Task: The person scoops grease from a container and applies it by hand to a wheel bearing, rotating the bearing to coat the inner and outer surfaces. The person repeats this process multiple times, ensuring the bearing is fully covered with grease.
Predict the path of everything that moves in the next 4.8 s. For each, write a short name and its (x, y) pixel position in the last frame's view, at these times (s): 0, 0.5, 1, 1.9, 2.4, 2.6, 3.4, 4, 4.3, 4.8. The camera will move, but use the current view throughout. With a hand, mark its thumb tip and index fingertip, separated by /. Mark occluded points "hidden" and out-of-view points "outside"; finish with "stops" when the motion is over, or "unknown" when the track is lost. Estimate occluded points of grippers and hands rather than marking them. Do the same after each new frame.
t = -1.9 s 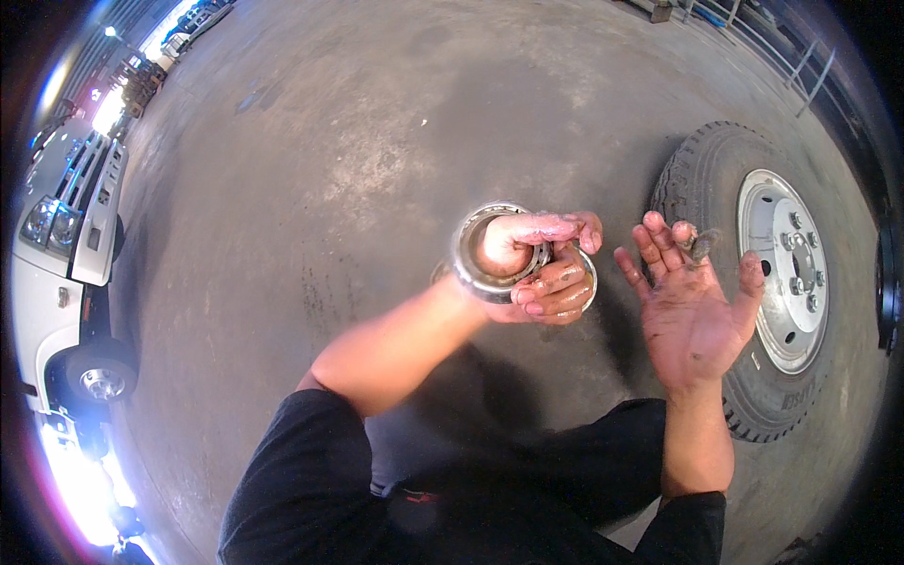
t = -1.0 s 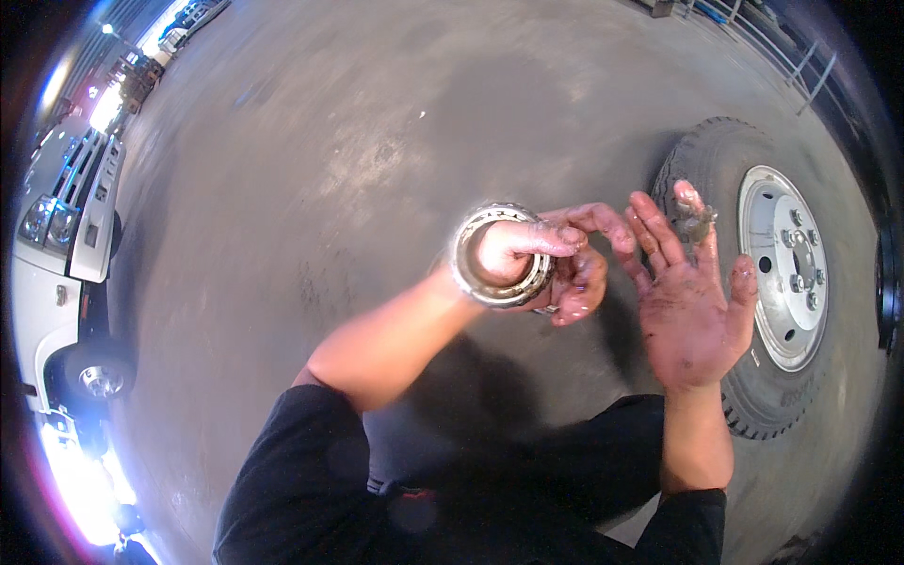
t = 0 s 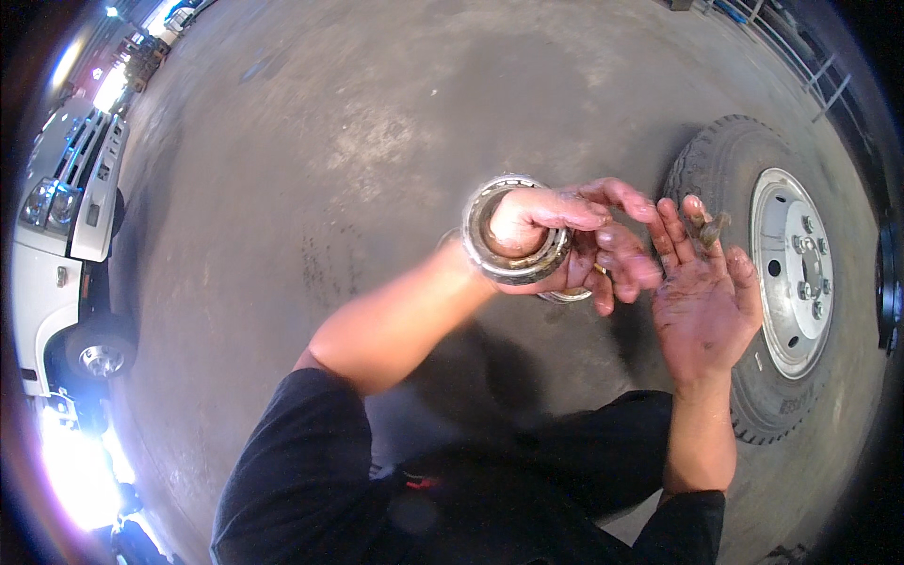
steel tapered roller wheel bearing: (516, 232) (567, 248) (580, 251) (584, 235) (477, 184) (499, 193) (582, 216) (575, 181) (606, 198) (655, 228)
left hand: (582, 211)/(641, 209) (606, 215)/(617, 210) (580, 241)/(589, 210) (584, 220)/(592, 198) (511, 178)/(509, 161) (544, 183)/(548, 172) (572, 205)/(588, 204) (554, 165)/(559, 163) (593, 165)/(588, 174) (654, 231)/(663, 213)
right hand: (742, 256)/(696, 202) (665, 313)/(657, 205) (600, 260)/(659, 180) (620, 233)/(659, 187) (688, 256)/(657, 190) (686, 285)/(659, 196) (599, 275)/(618, 185) (598, 255)/(604, 192) (705, 195)/(662, 159) (719, 188)/(661, 166)

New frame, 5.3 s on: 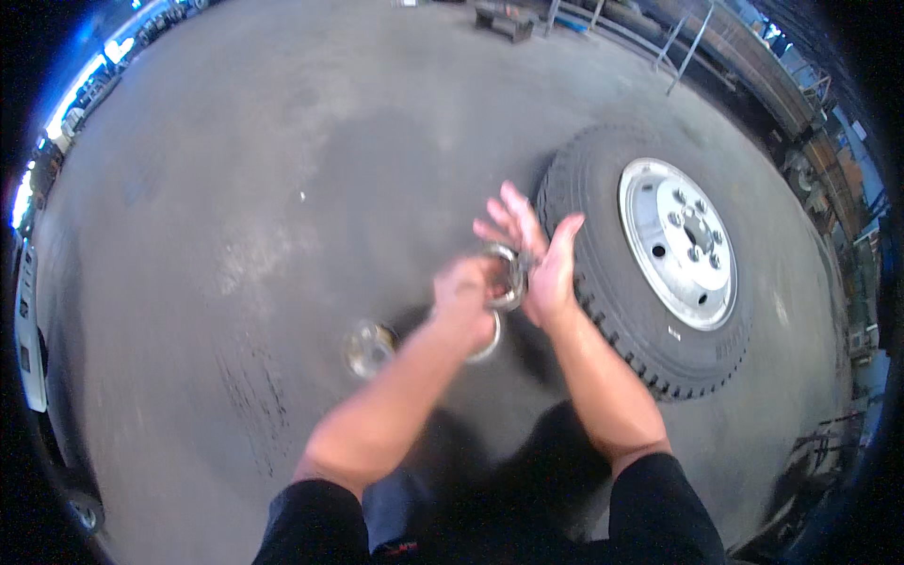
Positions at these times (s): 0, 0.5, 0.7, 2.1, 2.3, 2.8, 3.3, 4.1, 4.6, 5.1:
steel tapered roller wheel bearing: (500, 277) (481, 276) (496, 272) (453, 240) (468, 248) (489, 266) (454, 249) (479, 241) (454, 261) (457, 275)
left hand: (499, 263)/(503, 259) (484, 267)/(482, 254) (501, 273)/(504, 251) (458, 243)/(457, 225) (465, 247)/(469, 226) (478, 267)/(492, 250) (453, 250)/(458, 237) (446, 229)/(439, 224) (449, 260)/(454, 257) (448, 260)/(456, 258)
right hand: (592, 219)/(515, 195) (569, 237)/(503, 208) (558, 220)/(501, 215) (551, 229)/(527, 196) (559, 220)/(512, 206) (564, 219)/(515, 225) (501, 271)/(501, 234) (456, 277)/(458, 231) (492, 303)/(503, 227) (520, 307)/(503, 249)

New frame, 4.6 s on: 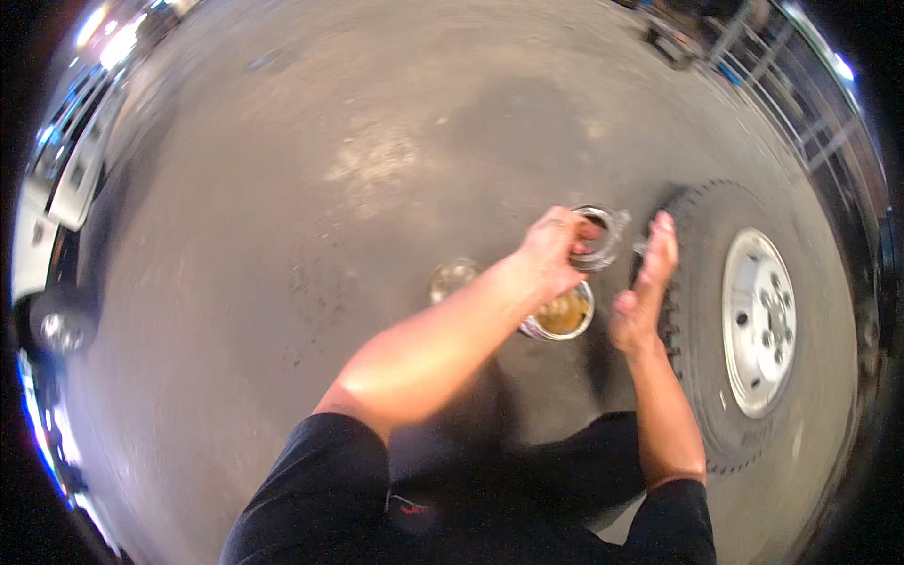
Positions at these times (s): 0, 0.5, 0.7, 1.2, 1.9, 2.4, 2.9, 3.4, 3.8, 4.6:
steel tapered roller wheel bearing: (592, 237) (594, 250) (605, 257) (620, 285) (610, 262) (618, 278) (617, 263) (618, 271) (612, 279) (617, 279)
left hand: (589, 235)/(592, 234) (592, 234)/(599, 235) (610, 243)/(609, 227) (628, 272)/(633, 257) (613, 249)/(615, 240) (621, 268)/(626, 247) (618, 252)/(624, 238) (617, 268)/(625, 244) (616, 269)/(625, 266) (607, 264)/(608, 266)
right hand: (625, 288)/(658, 225) (646, 302)/(647, 245) (701, 258)/(656, 214) (684, 237)/(631, 216) (711, 274)/(651, 204) (709, 242)/(647, 209) (703, 243)/(641, 206) (722, 259)/(660, 223) (641, 292)/(630, 271) (692, 249)/(621, 247)

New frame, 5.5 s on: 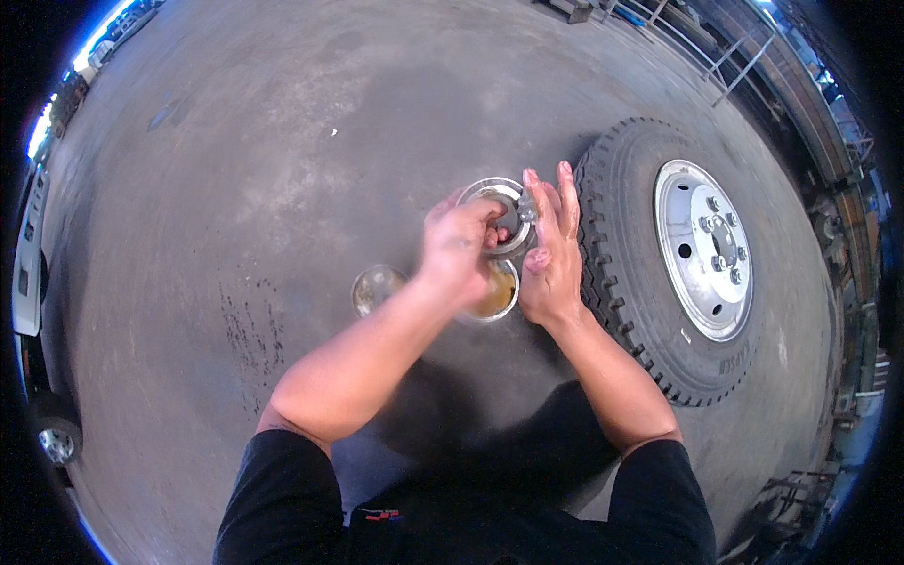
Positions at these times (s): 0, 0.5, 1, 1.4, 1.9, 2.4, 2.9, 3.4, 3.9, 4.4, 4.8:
steel tapered roller wheel bearing: (496, 218) (525, 239) (523, 244) (519, 242) (515, 233) (522, 247) (514, 245) (524, 237) (520, 247) (502, 236) (500, 232)
left hand: (494, 206)/(493, 197) (529, 235)/(532, 209) (526, 235)/(534, 211) (519, 232)/(525, 219) (513, 223)/(515, 211) (528, 240)/(536, 220) (513, 231)/(516, 224) (526, 243)/(536, 224) (523, 238)/(528, 219) (499, 237)/(511, 216) (494, 227)/(506, 217)
right hand: (538, 245)/(538, 173) (606, 184)/(539, 170) (609, 179)/(529, 165) (636, 181)/(551, 153) (602, 188)/(525, 163) (589, 177)/(529, 171) (596, 182)/(513, 161) (601, 181)/(520, 166) (614, 182)/(519, 159) (575, 266)/(535, 223) (533, 289)/(526, 249)

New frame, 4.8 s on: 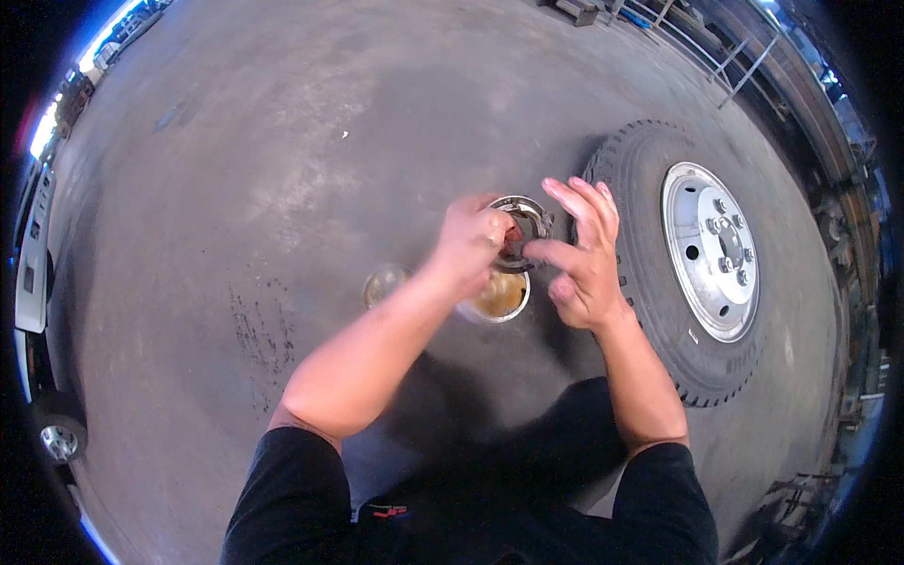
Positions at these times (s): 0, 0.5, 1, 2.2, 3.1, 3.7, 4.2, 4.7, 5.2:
steel tapered roller wheel bearing: (516, 233) (526, 248) (534, 241) (534, 246) (538, 242) (536, 252) stops
left hand: (509, 229)/(521, 218) (518, 234)/(521, 238) (532, 236)/(534, 217) (533, 241)/(542, 222) (542, 233)/(537, 215) (541, 246)/(550, 224) (535, 248)/(543, 230) (529, 252)/(536, 237) (526, 250)/(527, 241)
right hand: (550, 287)/(541, 250) (558, 274)/(561, 212) (635, 220)/(580, 167) (636, 191)/(551, 163) (640, 204)/(554, 170) (640, 187)/(568, 158) (620, 231)/(571, 188) (621, 247)/(562, 260) (619, 201)/(553, 251)

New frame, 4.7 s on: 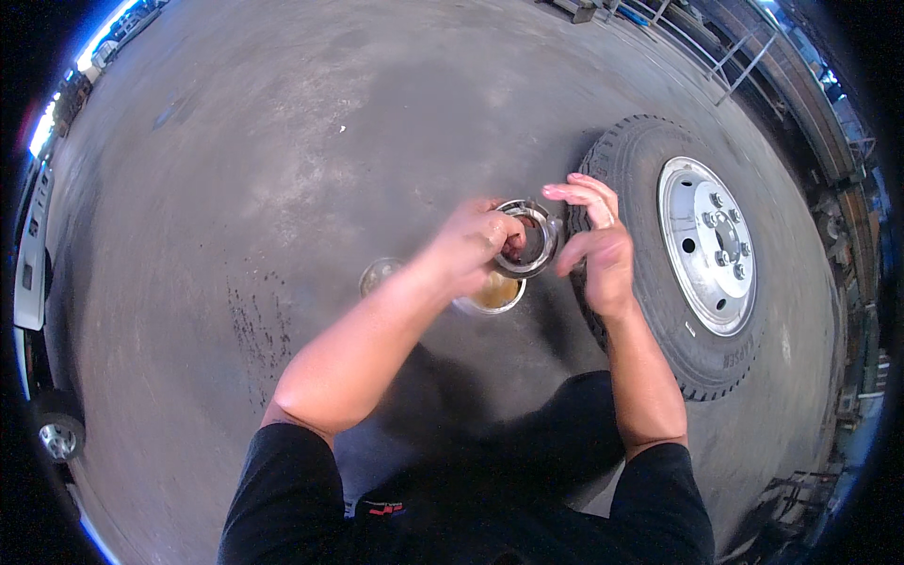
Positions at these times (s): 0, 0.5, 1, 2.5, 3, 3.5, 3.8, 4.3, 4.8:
steel tapered roller wheel bearing: (521, 237) (525, 237) (446, 232) (454, 248) (461, 246) (520, 258) (529, 243) (452, 235) (458, 231)
left hand: (521, 238)/(528, 224) (518, 237)/(519, 227) (503, 213)/(502, 203) (498, 185)/(565, 202) (529, 193)/(556, 206) (511, 252)/(520, 217) (525, 260)/(537, 223) (490, 216)/(498, 214) (498, 218)/(511, 209)
right hand: (612, 229)/(554, 245) (611, 187)/(545, 236) (700, 219)/(661, 227) (635, 250)/(604, 209) (599, 273)/(591, 216) (536, 267)/(570, 198) (542, 242)/(573, 191) (620, 256)/(655, 194) (587, 309)/(611, 201)

